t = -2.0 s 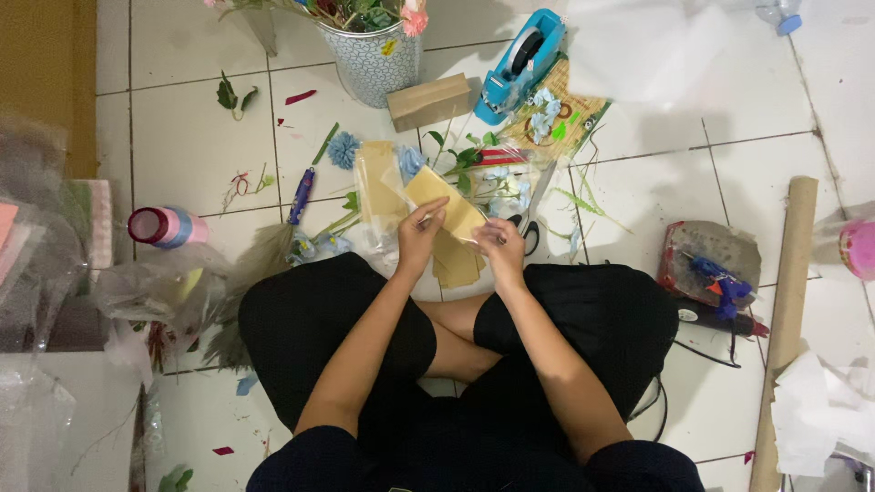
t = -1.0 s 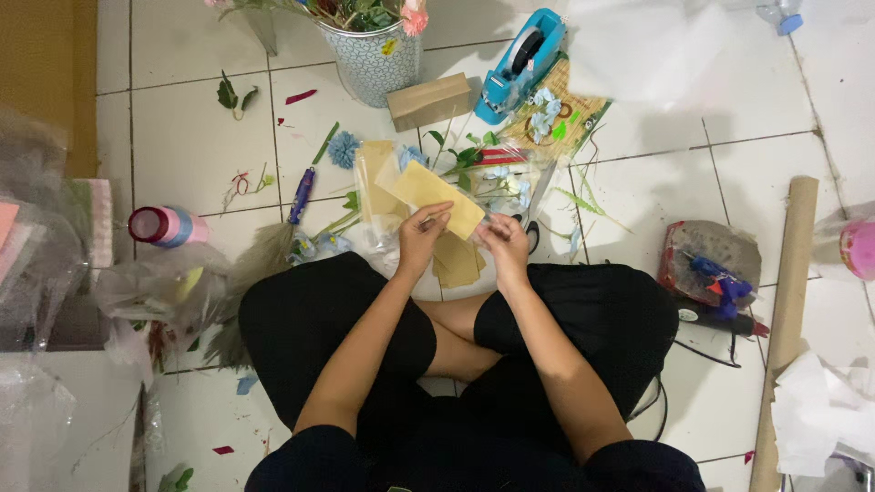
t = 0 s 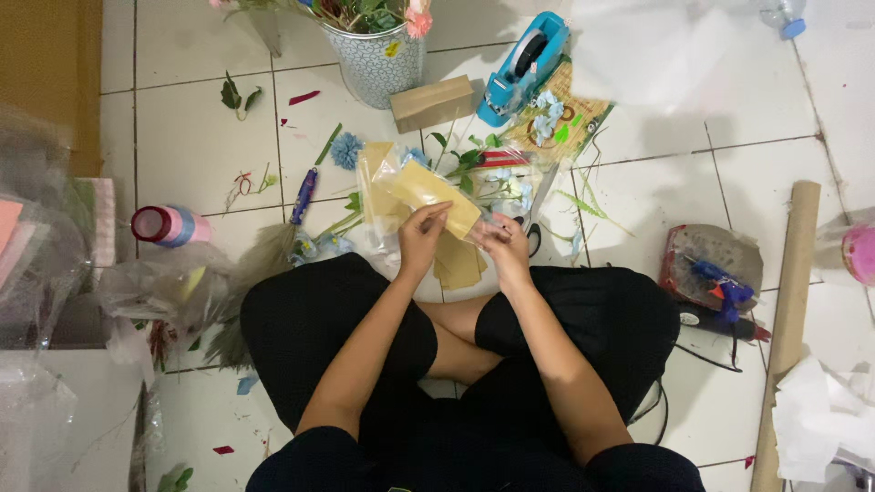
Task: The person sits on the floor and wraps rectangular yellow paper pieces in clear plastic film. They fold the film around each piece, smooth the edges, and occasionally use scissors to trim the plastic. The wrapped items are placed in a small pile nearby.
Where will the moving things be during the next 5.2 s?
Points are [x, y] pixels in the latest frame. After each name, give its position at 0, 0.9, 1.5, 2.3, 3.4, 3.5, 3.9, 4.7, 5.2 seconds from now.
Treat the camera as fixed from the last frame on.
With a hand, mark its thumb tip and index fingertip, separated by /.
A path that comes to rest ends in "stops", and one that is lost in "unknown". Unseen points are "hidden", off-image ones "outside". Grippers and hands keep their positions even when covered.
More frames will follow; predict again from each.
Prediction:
left hand: [445, 214]/[448, 204] [412, 204]/[403, 202] [425, 208]/[427, 202] [447, 217]/[447, 201] [448, 218]/[455, 207] [451, 220]/[458, 207] [449, 217]/[453, 205] [452, 218]/[457, 207] [453, 220]/[461, 210]

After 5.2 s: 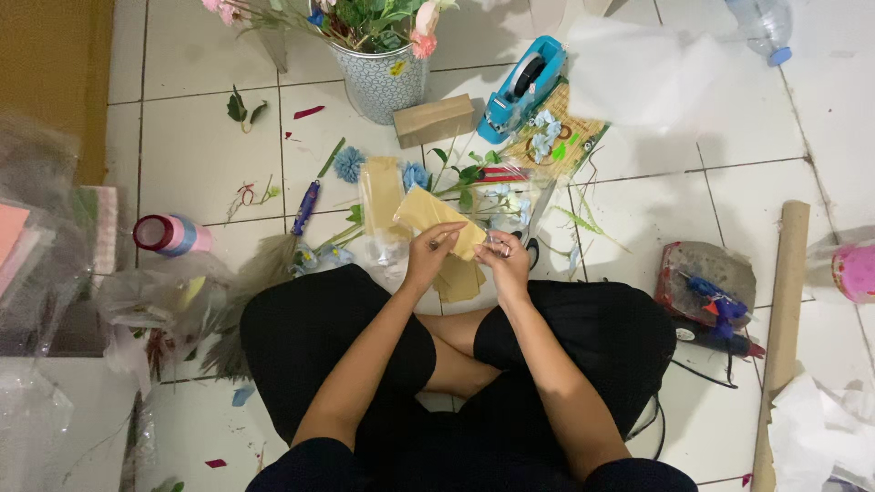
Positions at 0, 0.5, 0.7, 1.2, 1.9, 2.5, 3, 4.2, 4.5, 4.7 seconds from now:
yellow paper in clear plastic sleeve: [442, 223] [439, 225] [429, 221] [416, 211] [444, 234] [446, 224] [433, 230] [447, 206] [455, 203] [461, 200]
left hand: [456, 234]/[463, 224] [447, 229]/[452, 220] [440, 224]/[444, 217] [418, 217]/[418, 205] [453, 236]/[458, 229] [450, 228]/[453, 216] [443, 228]/[445, 219] [459, 240]/[464, 226] [454, 253]/[466, 230] [451, 258]/[468, 238]
right hand: [479, 246]/[489, 232] [477, 247]/[486, 232] [475, 248]/[482, 234] [473, 246]/[478, 249] [466, 253]/[469, 252] [467, 253]/[469, 253] [454, 263]/[455, 261] [466, 251]/[471, 257] [470, 250]/[471, 250] [477, 247]/[479, 245]

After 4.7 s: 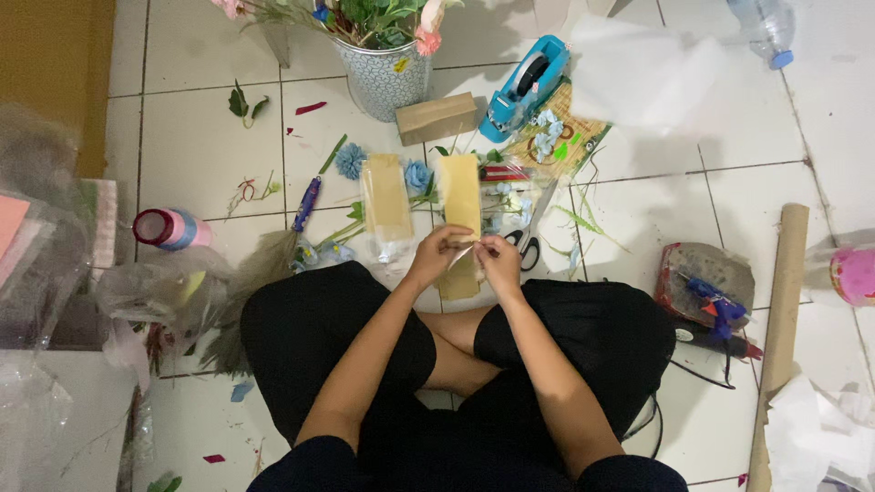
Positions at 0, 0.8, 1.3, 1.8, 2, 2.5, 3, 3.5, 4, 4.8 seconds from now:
yellow paper in clear plastic sleeve: [461, 197] [463, 205] [465, 210] [461, 200] [455, 196] [393, 189] [394, 195] stops
bare yellow paper piece: [459, 276] [459, 276] [459, 276] [459, 276] [459, 276] [459, 276] [453, 252] [457, 254] [456, 255] [465, 238]
left hand: [451, 255]/[468, 235] [451, 257]/[464, 242] [447, 254]/[463, 249] [454, 248]/[457, 236] [444, 243]/[450, 229] [398, 239]/[394, 215] [420, 246]/[410, 224] [456, 256]/[445, 222] [440, 248]/[425, 219] [457, 241]/[454, 242]
right hand: [477, 245]/[478, 242] [470, 257]/[473, 253] [478, 253]/[480, 243] [477, 247]/[480, 242] [479, 250]/[475, 235] [473, 255]/[472, 244] [467, 265]/[466, 245] [461, 269]/[480, 243] [474, 256]/[478, 244] [474, 236]/[484, 246]

